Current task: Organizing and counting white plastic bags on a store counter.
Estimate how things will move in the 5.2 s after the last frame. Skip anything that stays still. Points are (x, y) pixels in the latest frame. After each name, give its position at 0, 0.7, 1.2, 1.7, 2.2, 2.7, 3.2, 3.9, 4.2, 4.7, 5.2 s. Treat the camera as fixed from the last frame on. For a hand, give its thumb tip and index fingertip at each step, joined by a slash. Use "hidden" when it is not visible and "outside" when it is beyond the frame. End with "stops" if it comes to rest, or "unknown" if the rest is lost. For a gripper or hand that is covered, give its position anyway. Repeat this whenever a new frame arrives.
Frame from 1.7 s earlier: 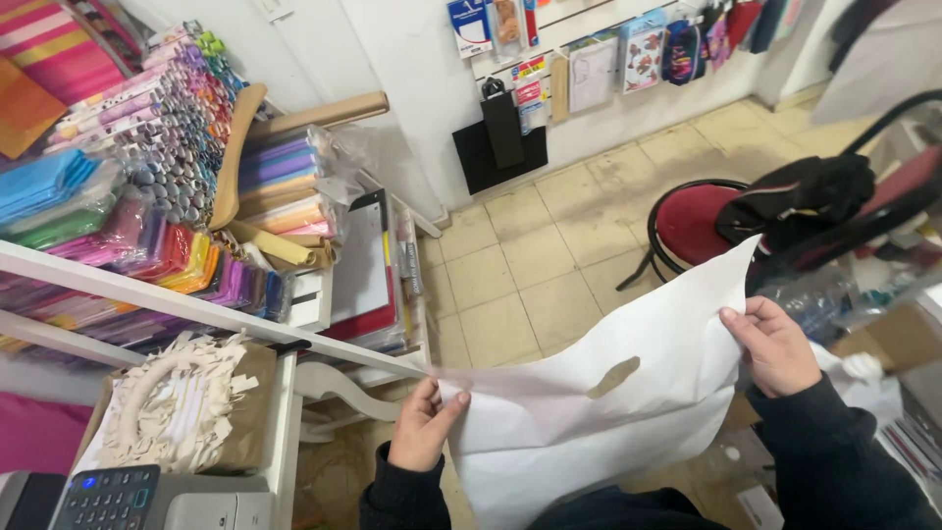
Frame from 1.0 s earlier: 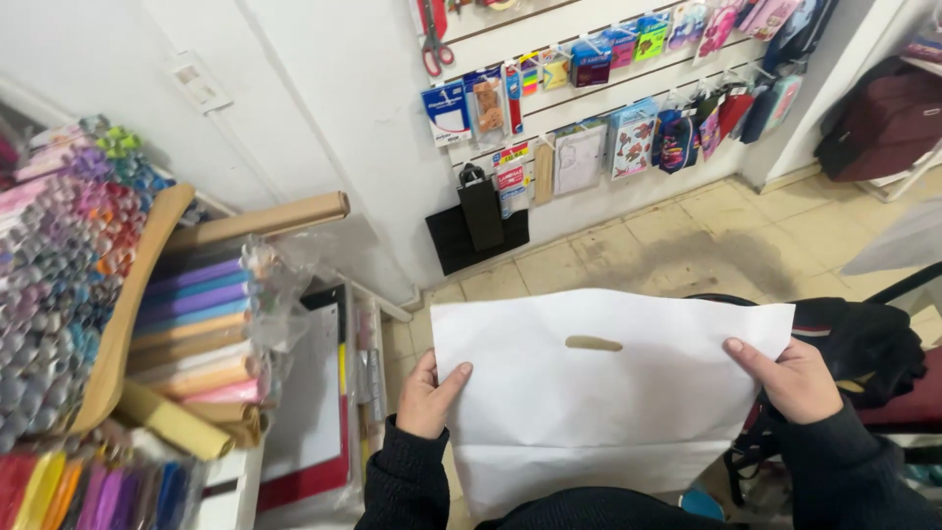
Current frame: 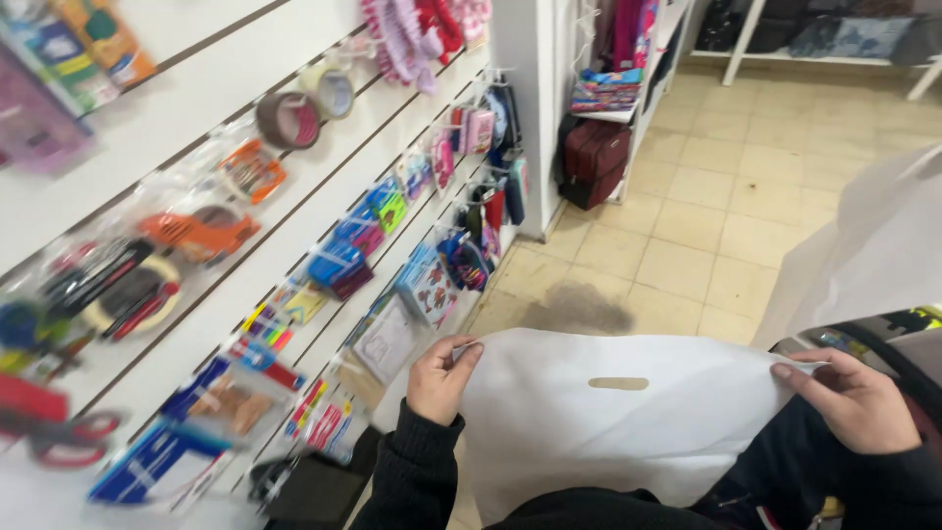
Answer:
white plastic bag with cut-out handle: (611, 430) (794, 382) (826, 320) (843, 278) (838, 283) (798, 323) (818, 312) (840, 276) (833, 277) (820, 276) (849, 258)
left hand: (475, 353)/(471, 344) (700, 223)/(705, 231) (811, 184)/(847, 185) (813, 176)/(835, 160) (846, 174)/(881, 134) (796, 214)/(820, 209) (841, 191)/(842, 179) (913, 144)/(919, 141) (924, 141)/(925, 136) (855, 138)/(870, 109) (736, 310)/(745, 304)
right hand: (785, 383)/(784, 372) outside (865, 253)/(887, 262) outside outside (847, 240)/(862, 238) (915, 216)/outside (916, 257)/(932, 271) (904, 261)/(925, 277) (863, 267)/(887, 286) (729, 389)/(742, 396)

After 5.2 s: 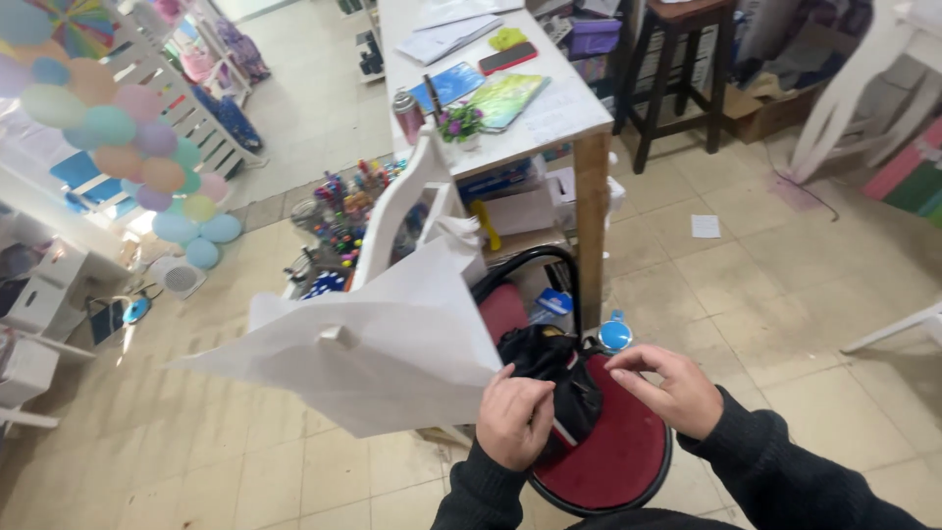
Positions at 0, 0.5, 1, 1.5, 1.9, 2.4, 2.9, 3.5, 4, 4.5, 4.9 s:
white plastic bag with cut-out handle: (469, 8) (469, 8) (469, 8) (469, 8) (469, 8) (469, 8) (469, 8) (469, 8) (472, 8) outside outside
left hand: (545, 392)/(545, 384) outside outside (874, 117)/(872, 115) (815, 51)/(813, 51) (738, 19)/(733, 19) outside (534, 6)/(530, 5) (510, 28)/(504, 29) (490, 7)/(487, 19) outside
right hand: (620, 376)/(613, 365) outside outside (912, 136)/(891, 151) (835, 79)/(822, 88) (754, 26)/(746, 36) (646, 6)/(639, 17) (556, 11)/(552, 17) (522, 4)/(519, 8) (516, 7)/(505, 8) (516, 36)/(500, 33)

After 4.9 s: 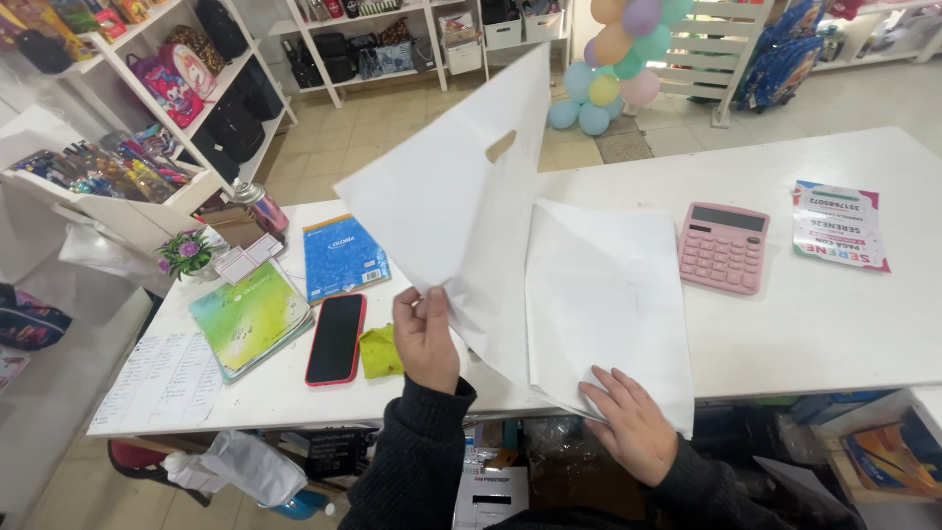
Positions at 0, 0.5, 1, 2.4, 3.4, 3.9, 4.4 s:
white plastic bag with cut-out handle: (464, 228) (246, 414) outside outside outside outside outside
left hand: (439, 294)/(437, 289) outside/(189, 492) outside outside outside outside outside
right hand: (591, 426)/(582, 380) (513, 479)/(519, 375) (302, 488)/(299, 450) outside outside outside outside

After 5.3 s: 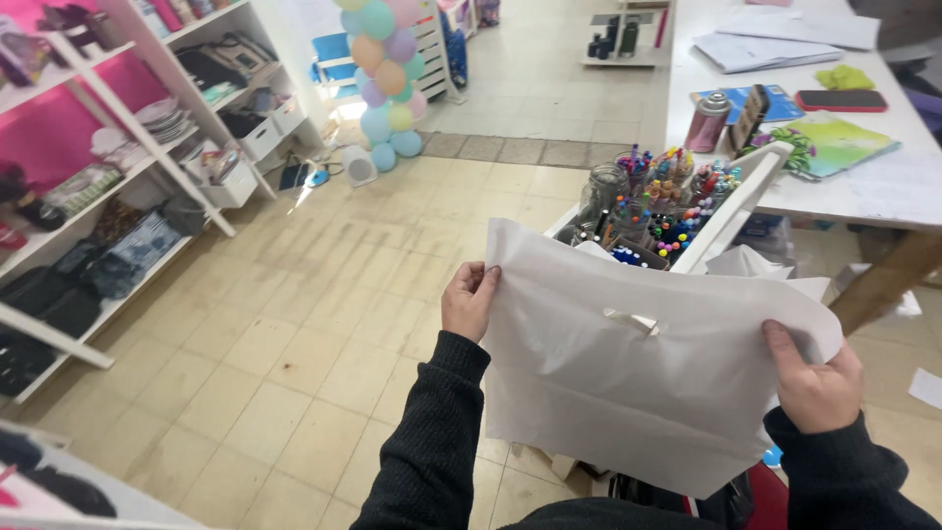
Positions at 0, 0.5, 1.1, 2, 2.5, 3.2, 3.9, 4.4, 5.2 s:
white plastic bag with cut-out handle: (633, 375) (630, 373) (611, 370) (672, 301) stops
left hand: (497, 269)/(495, 271) (531, 270)/(529, 272) (485, 304)/(480, 288) outside outside outside outside outside (918, 33)/(909, 27)
right hand: (775, 327)/(782, 312) (775, 355)/(797, 355) (815, 451)/(821, 444) outside outside outside outside outside outside

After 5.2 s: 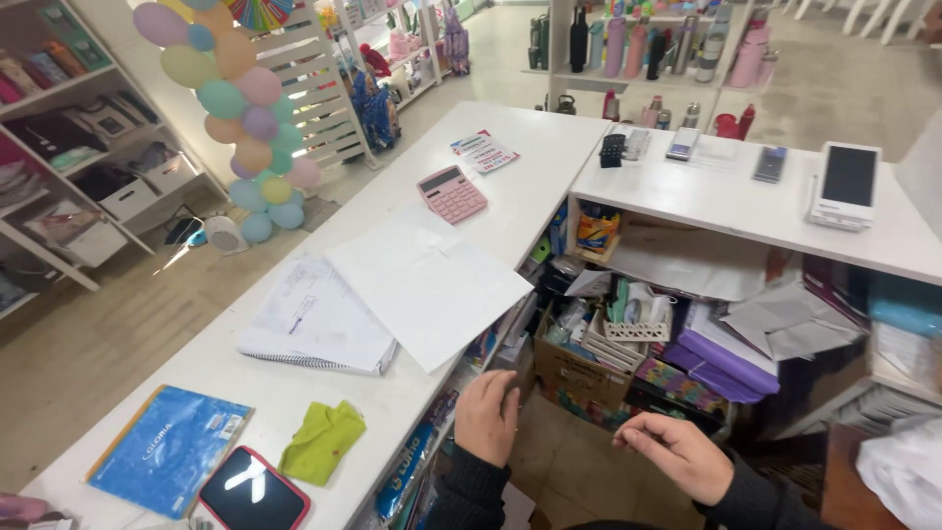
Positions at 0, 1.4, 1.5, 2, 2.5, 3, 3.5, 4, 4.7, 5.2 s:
white plastic bag with cut-out handle: (427, 280) (435, 255) (417, 263) (340, 280) outside outside outside hidden hidden hidden
left hand: (514, 390)/(510, 373) (409, 305)/(405, 312) (389, 314)/(388, 322) (293, 387)/(278, 401) outside unknown
right hand: (632, 434)/(620, 440) (502, 308)/(478, 292) (504, 323)/(467, 301) (490, 330)/(454, 312) (445, 420)/(397, 407) outside outside outside outside outside

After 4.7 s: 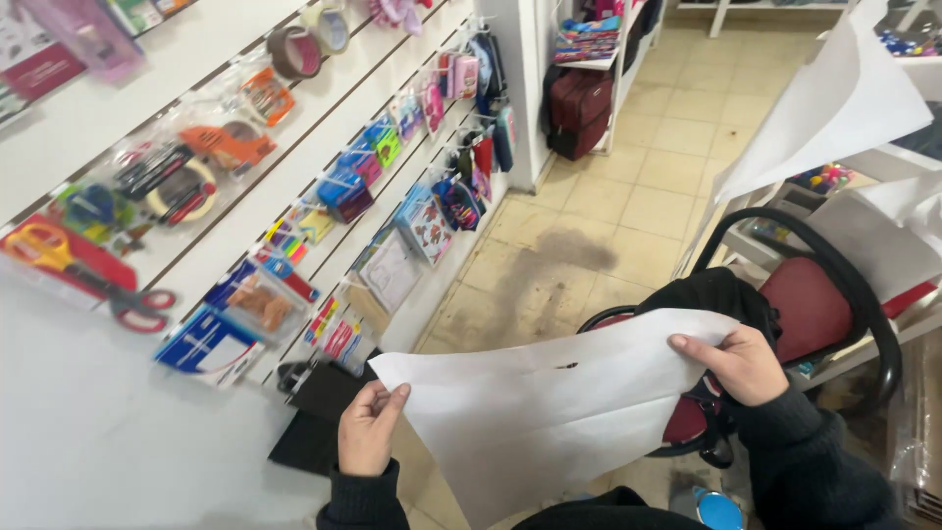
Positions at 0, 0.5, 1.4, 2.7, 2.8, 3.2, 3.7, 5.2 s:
white plastic bag with cut-out handle: (545, 420) (542, 210) (698, 79) (725, 95) (722, 85) (702, 64) (714, 71) hidden
left hand: (404, 389)/(401, 385) (462, 163)/(466, 167) (745, 8)/(750, 10) (788, 47)/(803, 49) (778, 33)/(792, 38) (698, 84)/(716, 77) (625, 291)/(643, 298) outside
right hand: (678, 341)/(671, 333) (679, 220)/(682, 213) (780, 135)/(801, 137) (777, 118)/(793, 127) (768, 115)/(785, 122) (705, 136)/(738, 144) (576, 358)/(595, 363) outside

